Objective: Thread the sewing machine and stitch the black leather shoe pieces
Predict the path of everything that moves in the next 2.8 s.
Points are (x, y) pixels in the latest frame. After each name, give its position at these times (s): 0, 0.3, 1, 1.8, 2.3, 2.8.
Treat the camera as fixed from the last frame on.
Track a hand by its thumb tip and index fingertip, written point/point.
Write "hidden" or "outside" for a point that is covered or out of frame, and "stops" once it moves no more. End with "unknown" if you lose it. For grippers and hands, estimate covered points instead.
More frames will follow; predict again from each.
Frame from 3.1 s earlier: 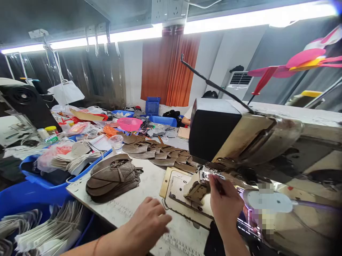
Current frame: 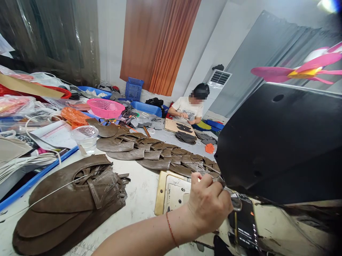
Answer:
red and black thread snips: hidden (257, 235) (259, 232) (243, 214) (243, 210) hidden
left hand: (224, 191)/(223, 200) (226, 192)/(224, 201) (226, 193)/(222, 200) (228, 193)/(226, 197) (228, 193)/(228, 199) (246, 241)/(238, 244)

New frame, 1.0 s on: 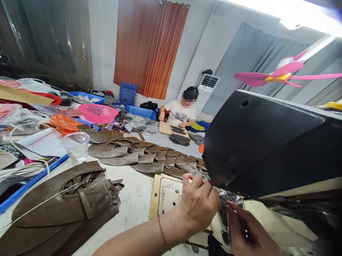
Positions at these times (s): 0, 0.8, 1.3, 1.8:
red and black thread snips: (243, 225) (230, 210) (229, 207) hidden
left hand: (214, 192)/(211, 198) (216, 191)/(214, 195) (215, 191)/(215, 197) (233, 236)/(227, 240)
right hand: (230, 210)/(231, 205) (224, 203)/(220, 194) (225, 203)/(222, 196) (250, 211)/(248, 214)

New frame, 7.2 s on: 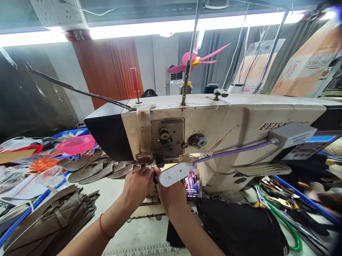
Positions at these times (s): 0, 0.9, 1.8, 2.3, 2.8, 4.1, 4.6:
red and black thread snips: hidden hidden (167, 212) (162, 220) (164, 225) (154, 231) (155, 232)
small metal bobbin with leftover thread: hidden hidden (158, 199) (152, 218) (135, 202) (147, 217) (150, 220)
left hand: (150, 174)/(153, 174) (162, 180)/(153, 171) (160, 198)/(158, 202) (154, 217)/(158, 216) (135, 200)/(137, 199) (144, 218)/(149, 217) (145, 223)/(147, 222)
right hand: (163, 180)/(158, 175) (160, 176)/(156, 169) (165, 220)/(164, 200) (155, 222)/(153, 215) (170, 232)/(157, 221) (159, 223)/(149, 214) (160, 226)/(151, 217)

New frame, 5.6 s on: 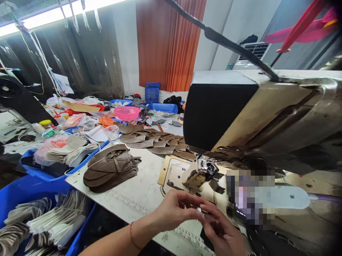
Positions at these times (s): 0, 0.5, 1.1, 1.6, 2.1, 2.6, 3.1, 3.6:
red and black thread snips: (213, 222) (217, 212) (230, 218) (215, 220) (228, 213) (206, 219) (206, 219) (195, 219)
small metal bobbin with leftover thread: (200, 210) (195, 209) (190, 198) (190, 197) (191, 202) (187, 195) (194, 216) (177, 212)
left hand: (208, 217)/(207, 209) (201, 215)/(200, 206) (190, 197)/(188, 193) (190, 194)/(188, 193) (196, 204)/(192, 200) (191, 194)/(187, 191) (197, 221)/(198, 218) (179, 218)/(179, 211)
right hand: (200, 217)/(200, 208) (203, 208)/(203, 218) (219, 213)/(210, 209) (197, 211)/(199, 207) (214, 211)/(211, 208) (195, 212)/(194, 212) (197, 213)/(196, 215) (186, 218)/(188, 217)

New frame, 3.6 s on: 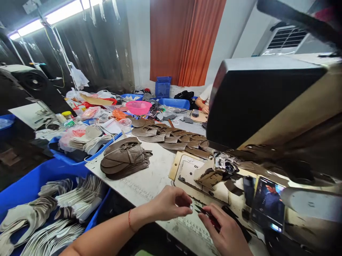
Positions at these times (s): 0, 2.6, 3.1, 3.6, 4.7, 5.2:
red and black thread snips: (209, 216) hidden hidden (103, 181) hidden hidden
left hand: (193, 213)/(193, 206) (69, 189)/(75, 188) (62, 194)/(73, 191) (61, 194)/(73, 191) unknown
right hand: (200, 214)/(201, 214) (103, 186)/(100, 191) (102, 187)/(102, 190) (92, 190)/(99, 181) unknown

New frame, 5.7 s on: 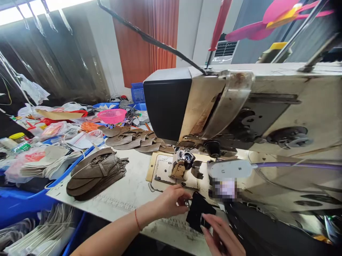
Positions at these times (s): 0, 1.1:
red and black thread snips: (220, 244) (208, 228)
small metal bobbin with white thread: (204, 220) (190, 214)
left hand: (187, 211)/(190, 201) (190, 214)/(193, 210)
right hand: (206, 229)/(204, 219) (193, 219)/(192, 212)

